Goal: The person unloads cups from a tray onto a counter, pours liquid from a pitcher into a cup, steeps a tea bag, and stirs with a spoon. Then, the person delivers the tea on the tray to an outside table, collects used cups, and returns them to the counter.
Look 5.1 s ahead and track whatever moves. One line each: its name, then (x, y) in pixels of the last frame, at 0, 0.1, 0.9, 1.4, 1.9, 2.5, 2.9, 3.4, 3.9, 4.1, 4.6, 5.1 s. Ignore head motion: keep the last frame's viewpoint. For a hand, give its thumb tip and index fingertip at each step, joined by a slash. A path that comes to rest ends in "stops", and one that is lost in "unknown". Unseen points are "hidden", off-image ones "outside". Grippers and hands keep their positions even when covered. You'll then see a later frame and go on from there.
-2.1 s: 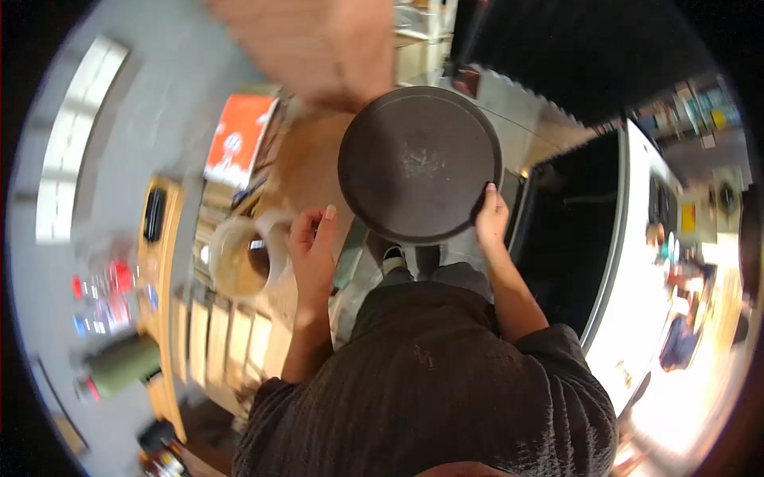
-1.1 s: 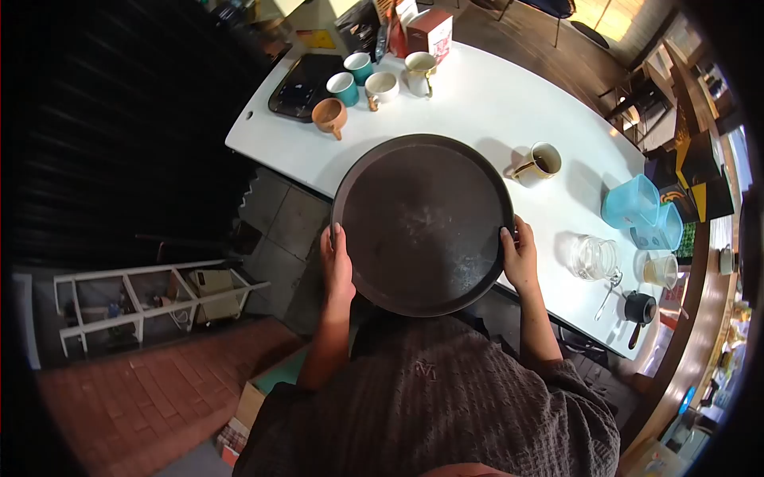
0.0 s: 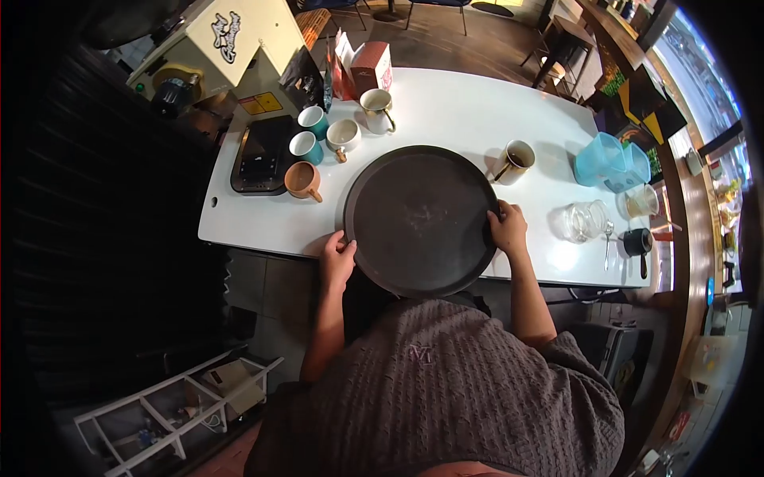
round dark serving tray: (421, 222) (422, 221) (421, 221) (422, 222) (420, 222) (430, 223) (433, 249) (336, 345) (243, 400) (213, 381) (145, 303) (130, 234)
white mug with gold handle: (514, 161) (514, 161) (486, 158) (421, 203) (418, 204) (416, 209) (422, 237) (329, 326) (230, 390) (199, 375) (135, 306) (129, 227)
left hand: (355, 241)/(344, 232) (356, 241)/(345, 231) (356, 242)/(345, 232) (355, 242)/(345, 234) (351, 239)/(341, 235) (352, 227)/(347, 238) (344, 270)/(347, 274) (282, 392)/(275, 370) (231, 437)/(224, 422) (206, 423)/(204, 411) (142, 353)/(142, 344) (113, 258)/(117, 249)
right hand: (492, 211)/(501, 199) (496, 191)/(506, 185) (485, 181)/(480, 190) (433, 227)/(433, 231) (470, 201)/(478, 190) (492, 198)/(493, 186) (502, 207)/(500, 196) (417, 277)/(412, 257) (257, 340)/(254, 325) (216, 318)/(214, 307) (146, 248)/(150, 242) (148, 197)/(156, 190)

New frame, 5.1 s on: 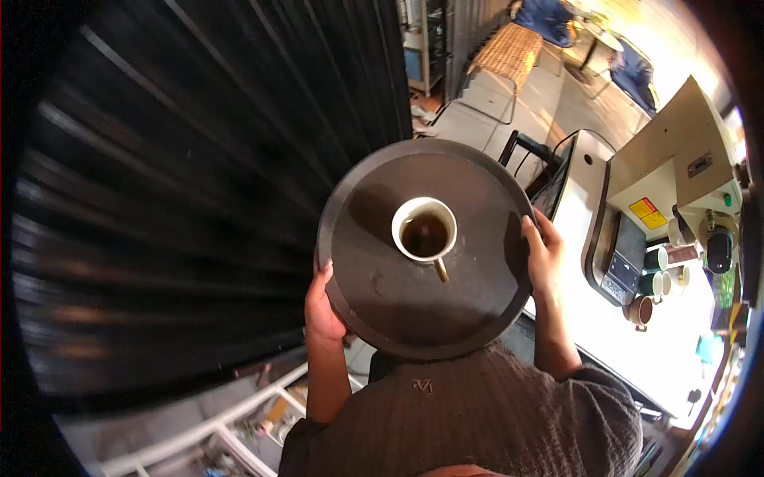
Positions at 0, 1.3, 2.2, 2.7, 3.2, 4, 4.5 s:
round dark serving tray: (426, 248) (567, 87) (565, 53) (570, 36) (575, 25) (624, 49) (634, 43)
white mug with gold handle: (424, 230) (566, 76) (576, 53) (583, 36) (583, 26) (624, 48) (638, 38)
left hand: (329, 266)/(332, 241) (530, 36)/(542, 46) (542, 20)/(551, 29) (551, 14)/(558, 24) (554, 6)/(559, 13) (601, 25)/(604, 32) (618, 27)/(622, 32)
right hand: (525, 221)/(528, 212) (602, 134)/(612, 147) (604, 89)/(610, 99) (605, 61)/(611, 68) (607, 46)/(612, 52) (649, 53)/(653, 54) (637, 39)/(637, 41)

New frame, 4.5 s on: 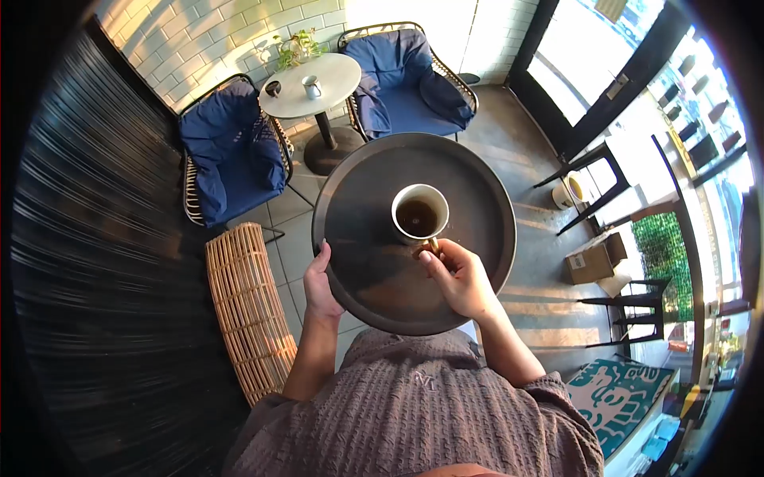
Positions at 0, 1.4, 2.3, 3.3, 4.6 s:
round dark serving tray: (413, 235) (231, 93) (246, 75) (248, 79) (215, 135)
white mug with gold handle: (419, 215) (335, 37) (338, 57) stops
left hand: (324, 242)/(351, 231) (199, 110)/(208, 108) (217, 79)/(222, 82) (220, 83)/(224, 88) (187, 147)/(196, 149)
right hand: (424, 258)/(423, 255) (337, 39)/(335, 46) (339, 59)/(340, 65) (338, 56)/(343, 57) (271, 87)/(271, 94)

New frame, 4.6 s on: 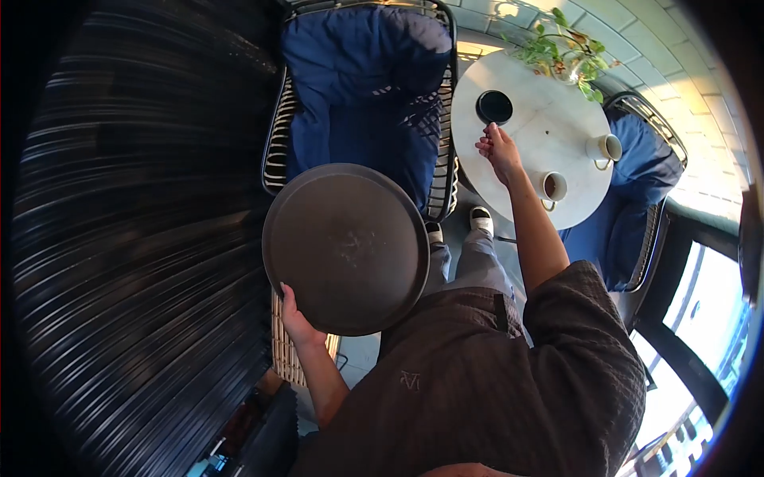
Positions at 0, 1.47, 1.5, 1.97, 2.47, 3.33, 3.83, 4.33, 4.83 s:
round dark serving tray: (345, 249) (594, 409) (597, 411) (635, 406) (638, 392) (622, 388) (616, 389) (605, 409) (597, 406)
dark cup with wooden handle: (493, 109) (592, 453) (593, 453) (614, 434) (620, 400) (620, 396) (620, 394) (635, 428) (613, 414)
left hand: (282, 285)/(299, 266) (614, 399)/(609, 395) (617, 401)/(612, 397) (649, 397)/(644, 395) (650, 388)/(646, 385) (633, 395)/(628, 389) (620, 397)/(617, 390) (595, 412)/(596, 406) (568, 421)/(576, 410)
right hand: (493, 124)/(483, 131) (581, 456)/(576, 453) (582, 456)/(577, 453) (604, 437)/(603, 434) (615, 399)/(614, 398) (610, 382)/(612, 385) (615, 395)/(613, 394) (626, 435)/(621, 434) (611, 421)/(603, 419)

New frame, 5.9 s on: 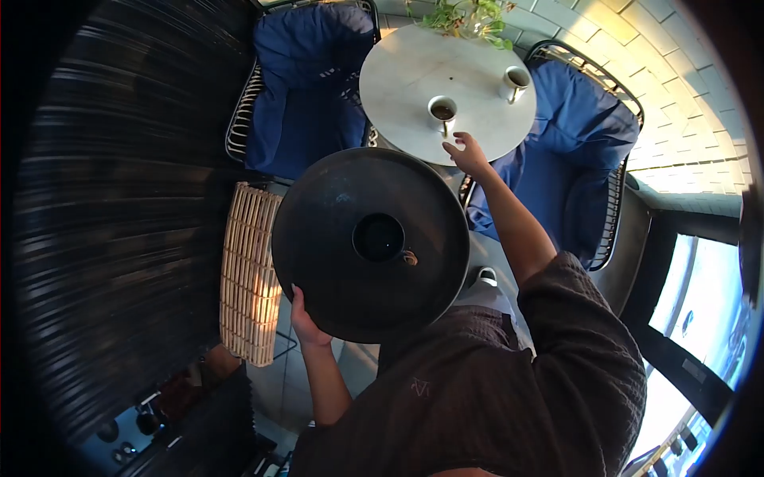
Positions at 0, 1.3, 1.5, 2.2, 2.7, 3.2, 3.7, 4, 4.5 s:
round dark serving tray: (370, 246) (550, 363) (569, 406) (614, 402) (619, 386) (611, 389) (596, 406) (565, 431) (490, 469)
dark cup with wooden handle: (378, 237) (558, 358) (580, 401) (614, 404) (617, 389) (609, 393) (596, 405) (571, 425) (502, 463)
white mug with gold handle: (442, 112) (566, 410) (556, 457) (588, 435) (607, 398) (600, 401) (593, 403) (600, 434) outside
left hand: (295, 286)/(312, 267) (528, 353)/(534, 345) (572, 394)/(569, 386) (633, 382)/(627, 380) (632, 383)/(626, 378) (621, 396)/(614, 387) (591, 418)/(590, 408) (539, 452)/(544, 441) outside
right hand: (444, 142)/(454, 137) (553, 409)/(549, 417) (546, 452)/(538, 460) (582, 432)/(576, 436) (599, 399)/(596, 400) (598, 392)/(598, 392) (595, 402)/(587, 403) (596, 438)/(586, 438) outside

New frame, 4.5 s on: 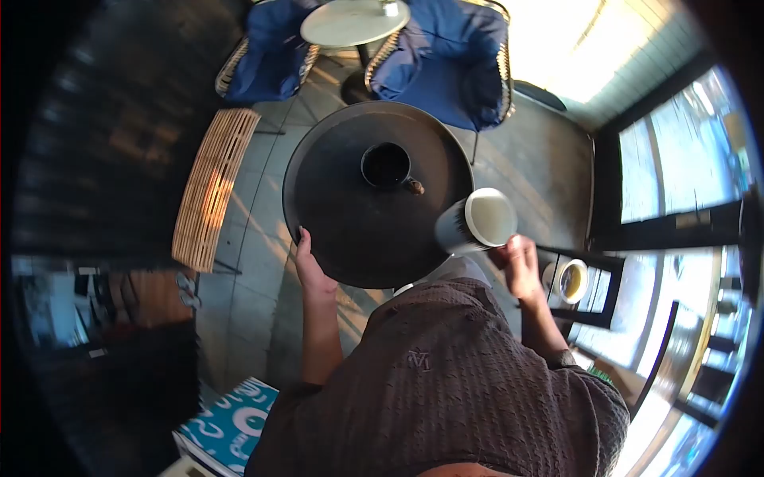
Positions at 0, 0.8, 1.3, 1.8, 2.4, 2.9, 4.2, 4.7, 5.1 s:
round dark serving tray: (378, 194) (336, 202) (313, 234) (224, 325) (160, 369) (129, 372) (129, 432) (143, 451) (152, 468)
dark cup with wooden handle: (386, 166) (325, 170) (298, 208) (209, 305) (148, 352) (122, 362) (128, 432) (143, 453) (150, 466)
white mug with gold handle: (477, 222) (334, 247) (325, 282) (245, 363) (173, 393) (141, 396) (135, 442) (146, 458) (158, 474)
left hand: (302, 229)/(321, 214) (293, 272)/(303, 247) (283, 313)/(292, 289) (223, 384)/(226, 367) (175, 418)/(177, 412) (143, 410)/(148, 412) (144, 449)/(147, 450) (156, 464)/(160, 465) outside
right hand: (510, 236)/(500, 262) (362, 247)/(373, 244) (307, 115)/(315, 118) (190, 249)/(199, 244) (137, 310)/(144, 306) (110, 327)/(115, 328) (117, 421)/(118, 420) (133, 446)/(134, 445) (141, 458)/(142, 457)

